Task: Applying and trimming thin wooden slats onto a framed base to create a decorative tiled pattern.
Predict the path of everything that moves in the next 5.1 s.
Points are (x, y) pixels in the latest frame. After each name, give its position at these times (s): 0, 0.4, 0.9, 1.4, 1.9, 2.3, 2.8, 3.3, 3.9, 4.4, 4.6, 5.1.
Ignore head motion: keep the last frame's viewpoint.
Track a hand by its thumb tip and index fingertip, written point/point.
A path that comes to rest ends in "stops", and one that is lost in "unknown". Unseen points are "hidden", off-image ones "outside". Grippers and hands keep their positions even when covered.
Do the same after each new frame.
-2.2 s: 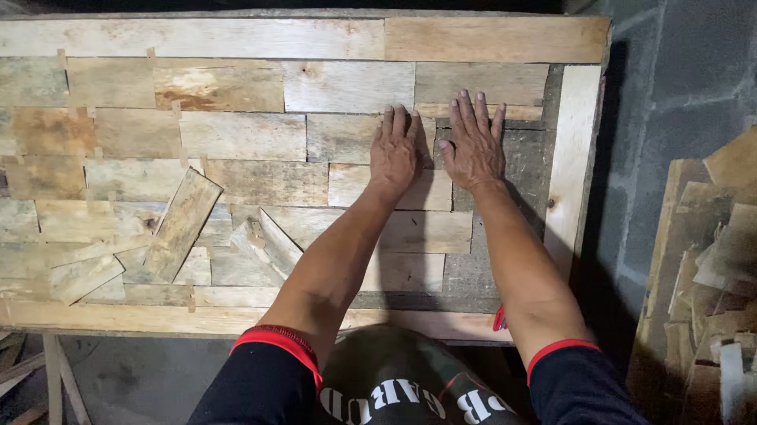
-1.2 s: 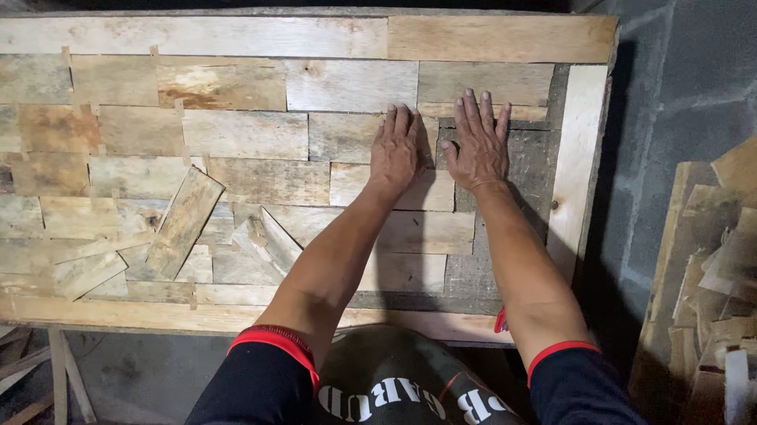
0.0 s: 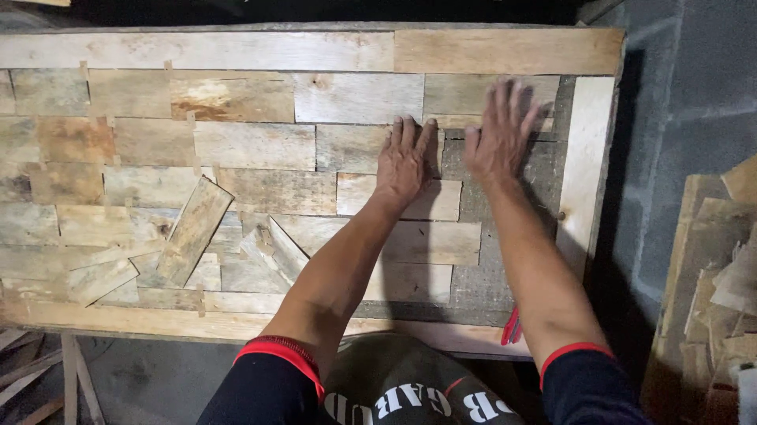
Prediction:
left hand: (424, 167)/(428, 116) (419, 162)/(429, 128) (421, 163)/(431, 126) (422, 168)/(429, 125) (424, 162)/(431, 121) (425, 164)/(431, 120) (426, 159)/(430, 119) (424, 161)/(429, 119) (426, 155)/(429, 117) (418, 152)/(418, 109) (416, 157)/(412, 112) (406, 143)/(406, 99)
right hand: (470, 122)/(494, 84) (473, 78)/(503, 34) (473, 76)/(505, 35) (471, 76)/(503, 34) (474, 70)/(507, 29) (474, 67)/(507, 28) (474, 70)/(510, 27) (541, 53)/(590, 20) (537, 47)/(588, 16) (541, 44)/(592, 14) (552, 43)/(603, 16) (523, 268)/(556, 248)

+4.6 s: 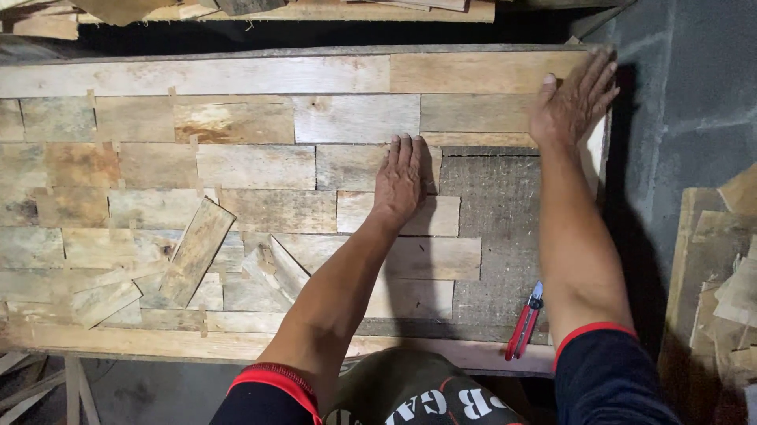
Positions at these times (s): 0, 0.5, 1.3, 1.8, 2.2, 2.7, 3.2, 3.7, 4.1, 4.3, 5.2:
red utility knife: (525, 323) (525, 323) outside outside outside outside outside outside outside outside outside
tan wooden slat with gray stain: (196, 251) (196, 251) (196, 251) (196, 251) (175, 247) (196, 237) (200, 238) (208, 236) (213, 235) (212, 232) (298, 285)
left hand: (417, 179)/(413, 135) (407, 164)/(407, 123) (290, 357)/(285, 357) (184, 338)/(181, 336) (128, 310)/(111, 297) (144, 291)/(138, 282) (159, 292)/(142, 291) (167, 291)/(151, 285) (170, 290)/(164, 284) (163, 286)/(160, 280) (202, 313)/(199, 297)
right hand: (549, 73)/(599, 50) (521, 292)/(555, 273) (514, 330)/(544, 323) (514, 328)/(534, 320) (444, 342)/(451, 323) (411, 344)/(410, 325) (417, 342)/(423, 324) (417, 338)/(423, 323) (414, 337)/(423, 323) (413, 337)/(424, 321) (330, 311)/(335, 292)

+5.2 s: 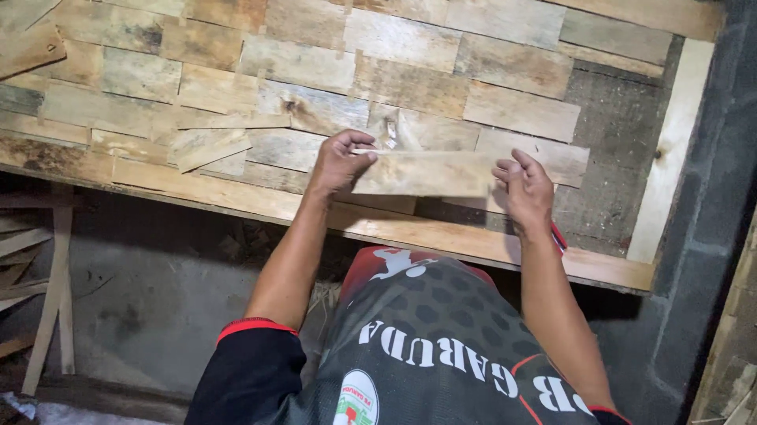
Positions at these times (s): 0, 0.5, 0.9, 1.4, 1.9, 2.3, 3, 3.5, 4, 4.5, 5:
red utility knife: (557, 240) (546, 225) (538, 214) (528, 200) (537, 237) (529, 220) hidden hidden (518, 231) stops
tan wooden slat with gray stain: (423, 174) (459, 207) (471, 208) (479, 214) (457, 172) (456, 177) (470, 205) (480, 201) (470, 155) (479, 155) (557, 171)
thin wood sliver: hidden hidden hidden hidden (608, 203) (573, 183) (537, 195) (533, 182) (448, 147) (448, 228) (299, 252)
left hand: (373, 156)/(371, 141) (435, 161)/(428, 156) (469, 176)/(467, 169) (479, 165)/(481, 158) (449, 134)/(449, 128) (419, 136)/(412, 128) (438, 168)/(435, 165) (438, 159)/(445, 161) (428, 173)/(441, 167) (424, 174)/(437, 179) (266, 235)/(279, 238)
right hand: (512, 163)/(512, 152) (519, 206)/(514, 202) (515, 207)/(513, 208) (520, 213)/(514, 215) (591, 212)/(596, 210) (561, 192)/(555, 194) (542, 207)/(520, 196) (511, 221)/(507, 215) (453, 203)/(462, 183) (467, 186)/(459, 192) (545, 181)/(542, 181)

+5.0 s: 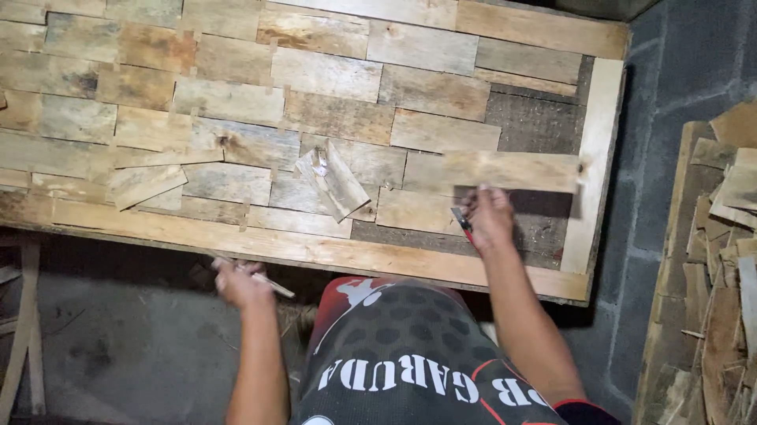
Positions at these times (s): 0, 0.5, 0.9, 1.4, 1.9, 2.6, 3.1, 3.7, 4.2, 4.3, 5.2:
tan wooden slat with gray stain: (511, 170) (558, 138) (551, 123) (542, 117) (543, 110) (540, 96) stops
left hand: (217, 262)/(231, 263) (239, 270)/(222, 288) (382, 182)/(361, 164) (463, 150)/(459, 119) (459, 138)/(471, 110) (465, 139)/(473, 111) (467, 131)/(485, 99) (463, 130)/(483, 100) (464, 130)/(484, 99) (461, 134)/(481, 101) (463, 128)/(485, 98)
right hand: (483, 185)/(480, 185) (527, 144)/(521, 149) (521, 127)/(515, 135) (550, 140)/(567, 114) (554, 136)/(568, 99) (555, 117)/(566, 84) (549, 119)/(556, 86) (573, 114)/(587, 97) stops

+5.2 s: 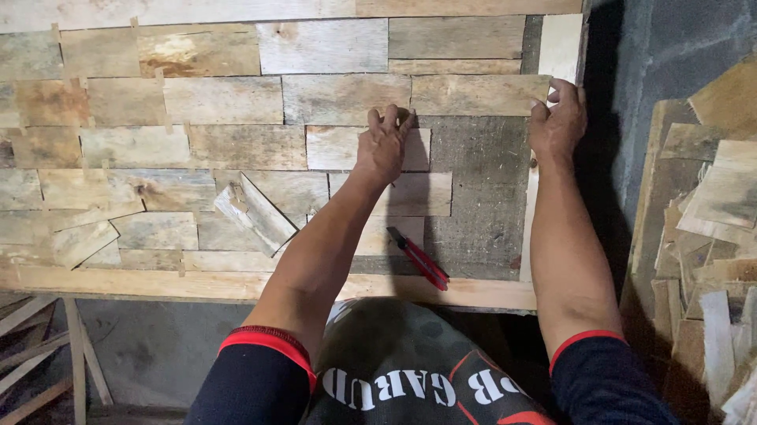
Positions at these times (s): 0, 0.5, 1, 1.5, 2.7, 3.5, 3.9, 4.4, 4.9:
red utility knife: (420, 259) (420, 259) (420, 259) (420, 259) (420, 259) (420, 259) (414, 258) (484, 254) (513, 128)
tan wooden slat with gray stain: (480, 96) (480, 96) (474, 96) (473, 97) (468, 98) (469, 95) (466, 92) (467, 92) (450, 96)
left hand: (391, 149)/(413, 109) (391, 147)/(413, 109) (386, 151)/(409, 110) (387, 150)/(406, 111) (481, 145)/(494, 105) (464, 136)/(493, 107) (469, 128)/(491, 102) (482, 131)/(490, 105) (478, 128)/(485, 100)
right hand: (533, 106)/(552, 83) (534, 107)/(552, 83) (527, 106)/(546, 83) (526, 106)/(542, 84) (520, 110)/(537, 87) (430, 251)/(441, 233) (413, 270)/(424, 257) (480, 267)/(492, 260) (509, 149)/(526, 114)

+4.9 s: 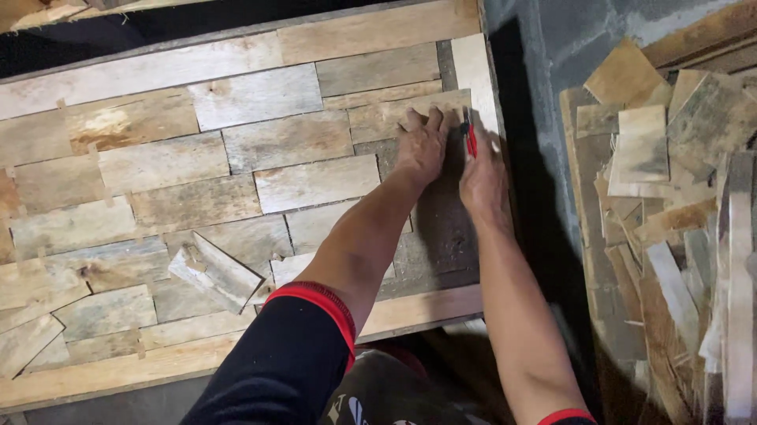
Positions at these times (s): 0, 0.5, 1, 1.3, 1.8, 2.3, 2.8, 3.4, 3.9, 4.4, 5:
red utility knife: (471, 137) (464, 117) (463, 116) (464, 116) (464, 116) (462, 115) (464, 109) (464, 118) (461, 133) (464, 141) (463, 118)
left hand: (440, 141)/(442, 116) (438, 151)/(451, 113) (434, 152)/(452, 116) (432, 149)/(447, 112) (432, 149)/(446, 111) (430, 147)/(446, 111) (433, 153)/(452, 118) (432, 153)/(448, 117) stops
right hand: (471, 157)/(480, 122) (465, 134)/(471, 105) (466, 132)/(468, 103) (467, 134)/(470, 106) (467, 132)/(471, 104) (466, 133)/(468, 105) (471, 124)/(468, 96) (470, 133)/(465, 104) (467, 151)/(463, 123) (472, 159)/(468, 131) (469, 134)/(468, 102)

